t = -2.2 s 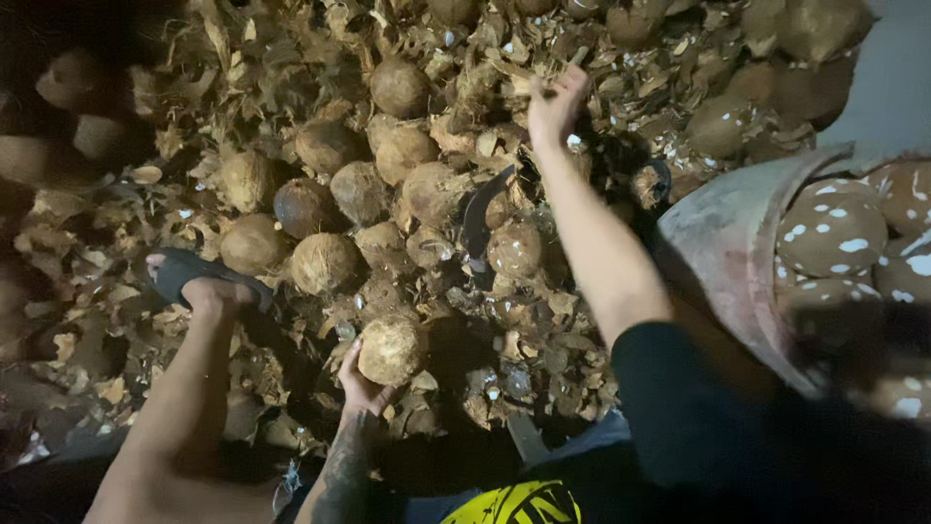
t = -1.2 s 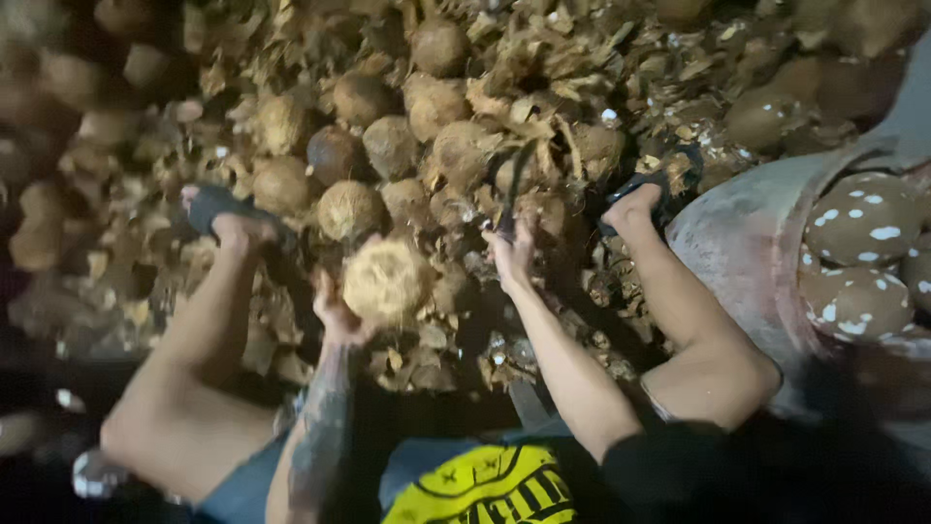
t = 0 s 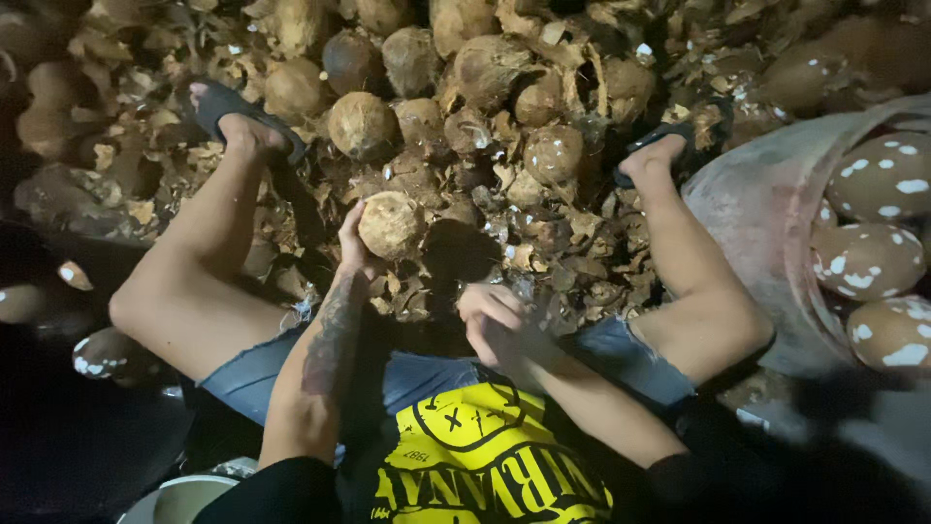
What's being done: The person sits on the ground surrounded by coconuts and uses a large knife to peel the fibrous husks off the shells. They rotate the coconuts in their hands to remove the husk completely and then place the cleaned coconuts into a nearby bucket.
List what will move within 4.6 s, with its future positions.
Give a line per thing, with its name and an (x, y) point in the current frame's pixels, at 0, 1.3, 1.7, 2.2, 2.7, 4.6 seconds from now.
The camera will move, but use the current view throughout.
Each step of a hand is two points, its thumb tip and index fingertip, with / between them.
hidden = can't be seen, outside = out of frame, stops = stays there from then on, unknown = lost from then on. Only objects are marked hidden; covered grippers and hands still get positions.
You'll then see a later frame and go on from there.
large curved knife: hidden (448, 263) (432, 258) (487, 296) (558, 343) (457, 285)
right hand: (459, 326)/(465, 328) (467, 340)/(476, 355) (453, 324)/(462, 322) (497, 322)/(503, 326) (476, 336)/(480, 341) (459, 333)/(460, 329)

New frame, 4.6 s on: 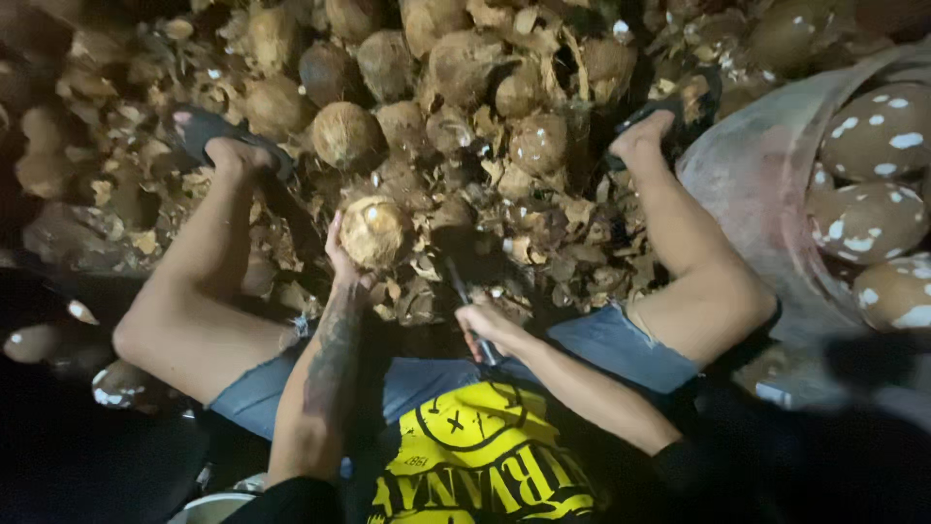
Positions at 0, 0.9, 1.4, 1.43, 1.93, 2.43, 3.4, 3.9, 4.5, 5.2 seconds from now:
large curved knife: (457, 282) (554, 328) (530, 305) (562, 352) (556, 222) (438, 255) (463, 270) (446, 261) (472, 270) (449, 221)
left hand: (339, 211)/(368, 203) (355, 219)/(383, 211) (357, 215)/(384, 206) (357, 216)/(385, 207) (344, 213)/(371, 202) (350, 220)/(375, 207) (333, 214)/(368, 202) (359, 211)/(381, 204) (334, 215)/(364, 199) (345, 214)/(375, 209)
right hand: (464, 329)/(464, 325) (470, 326)/(473, 334) (461, 339)/(461, 346) (456, 331)/(457, 336) (471, 305)/(478, 321) (467, 346)/(479, 365) (469, 318)/(471, 313) (467, 312)/(481, 320) (473, 313)/(484, 328) (475, 311)/(496, 323)

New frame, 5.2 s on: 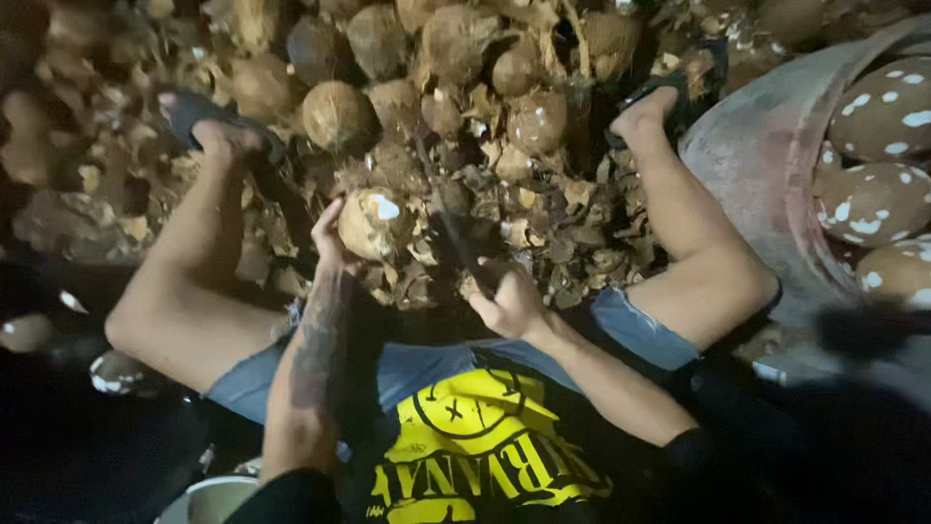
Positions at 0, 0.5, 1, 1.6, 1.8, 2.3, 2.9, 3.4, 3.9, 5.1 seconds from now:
coconut: (374, 223) (364, 219) (357, 231) (373, 221) (374, 216) (367, 212) (368, 211) (381, 218) (367, 207) (366, 206)
large curved knife: (442, 207) (434, 216) (465, 241) (417, 226) (463, 192) (441, 219) (456, 196) (430, 233) (483, 226) (443, 200)
left hand: (336, 200)/(366, 195) (327, 201)/(356, 188) (318, 216)/(354, 198) (345, 207)/(369, 199) (326, 197)/(370, 187) (331, 204)/(358, 190) (334, 196)/(361, 188) (350, 199)/(377, 193) (320, 200)/(363, 184) (328, 196)/(364, 189)
right hand: (469, 299)/(490, 311) (467, 296)/(479, 306) (472, 299)/(483, 319) (457, 308)/(469, 314) (456, 313)/(463, 337) (459, 299)/(469, 315) (466, 298)/(469, 303) (442, 313)/(464, 345) (476, 279)/(479, 298) (474, 279)/(481, 285)

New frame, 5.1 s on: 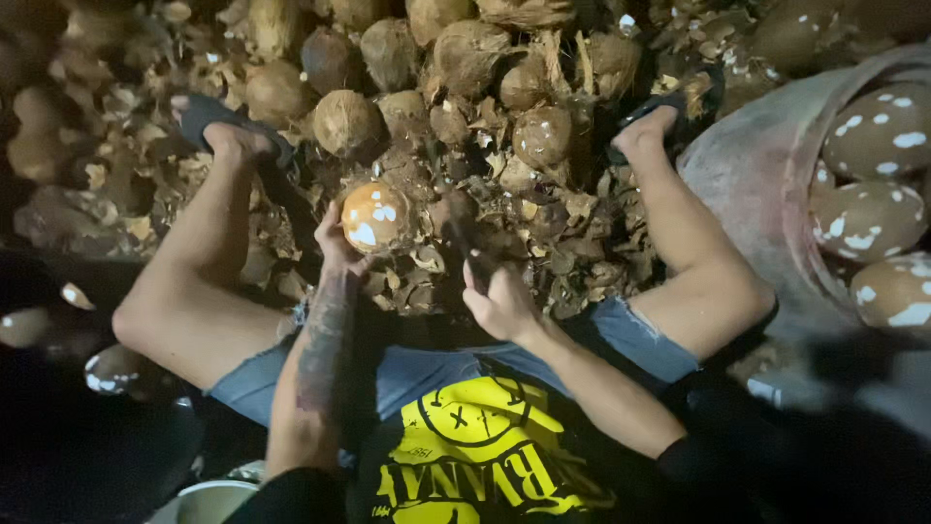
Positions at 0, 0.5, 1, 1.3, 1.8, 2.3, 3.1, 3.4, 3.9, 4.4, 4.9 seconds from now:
coconut: (375, 217) (370, 225) (377, 228) (389, 229) (385, 234) (385, 228) (383, 229) (382, 232) (389, 241) stops
large curved knife: (451, 211) (447, 238) (459, 247) (486, 270) (550, 325) (570, 247) (456, 267) (534, 203) (468, 207) (463, 232) (449, 259)
left hand: (339, 206)/(373, 200) (337, 216)/(368, 201) (347, 210)/(374, 201) (367, 208)/(390, 212) (363, 206)/(386, 209) (365, 210)/(378, 206) (354, 209)/(378, 205) (354, 210)/(381, 213) (368, 214)/(390, 214) (362, 217)/(388, 214) (361, 218)/(383, 218)
right hand: (480, 289)/(487, 295) (470, 311)/(475, 320) (470, 310)/(478, 328) (471, 318)/(472, 308) (469, 304)/(471, 270) (478, 300)/(480, 321) (464, 316)/(468, 325) (474, 295)/(478, 310) (467, 297)/(471, 320) (462, 314)/(471, 316) (461, 312)/(476, 330)

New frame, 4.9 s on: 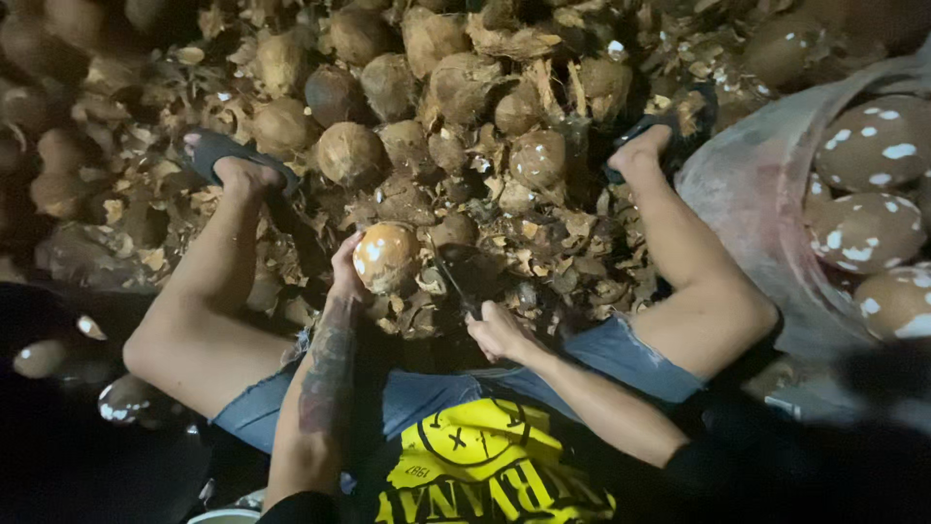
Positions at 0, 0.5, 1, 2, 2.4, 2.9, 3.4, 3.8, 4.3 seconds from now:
coconut: (386, 256) (384, 268) (380, 256) (382, 237) (378, 232) (370, 237) (385, 259) (377, 252) (389, 259)
large curved knife: (449, 275) (495, 282) (482, 288) (589, 357) (470, 215) (470, 245) (456, 270) (415, 270) hidden
left hand: (363, 235)/(384, 235) (367, 238)/(394, 243) (364, 230)/(387, 234) (372, 225)/(366, 217) (367, 236)/(376, 214) (334, 225)/(360, 219) (359, 228)/(384, 226) (357, 230)/(382, 231) (370, 230)/(392, 239)
right hand: (462, 328)/(478, 345) (488, 332)/(495, 344) (478, 325)/(485, 340) (468, 325)/(477, 333) (467, 320)/(475, 332) (470, 310)/(481, 343) (470, 325)/(484, 345) (462, 328)/(471, 336) (471, 326)/(477, 330)

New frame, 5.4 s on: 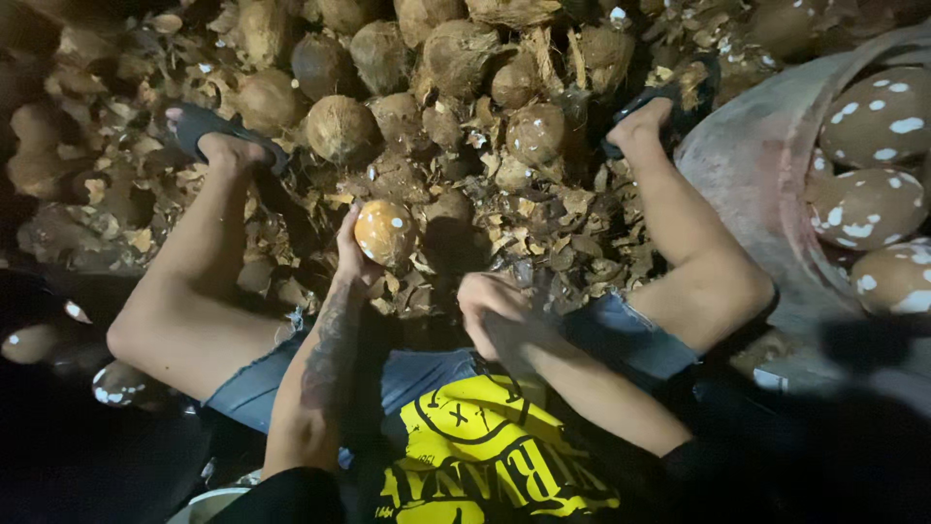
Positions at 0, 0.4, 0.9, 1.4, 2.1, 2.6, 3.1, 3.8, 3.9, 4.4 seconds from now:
coconut: (384, 231) (370, 233) (372, 229) (380, 225) (378, 227) (380, 232) (382, 237) (379, 243) (372, 231) (364, 229)
large curved knife: hidden (485, 189) (468, 213) (437, 251) (456, 268) (438, 261) (436, 261) (464, 272) (453, 242) (471, 256)
left hand: (357, 213)/(383, 214) (335, 214)/(369, 208) (338, 215)/(366, 212) (357, 224)/(379, 206) (347, 210)/(378, 207) (354, 215)/(378, 211) (361, 217)/(385, 217) (356, 221)/(381, 209) (346, 215)/(375, 209) (324, 215)/(356, 208)
right hand: (465, 322)/(470, 326) (476, 286)/(479, 306) (472, 305)/(483, 323) (468, 328)/(478, 327) (464, 317)/(468, 327) (443, 316)/(447, 288) (458, 314)/(468, 311) (471, 312)/(474, 341) (471, 308)/(485, 326) (468, 313)/(473, 325)

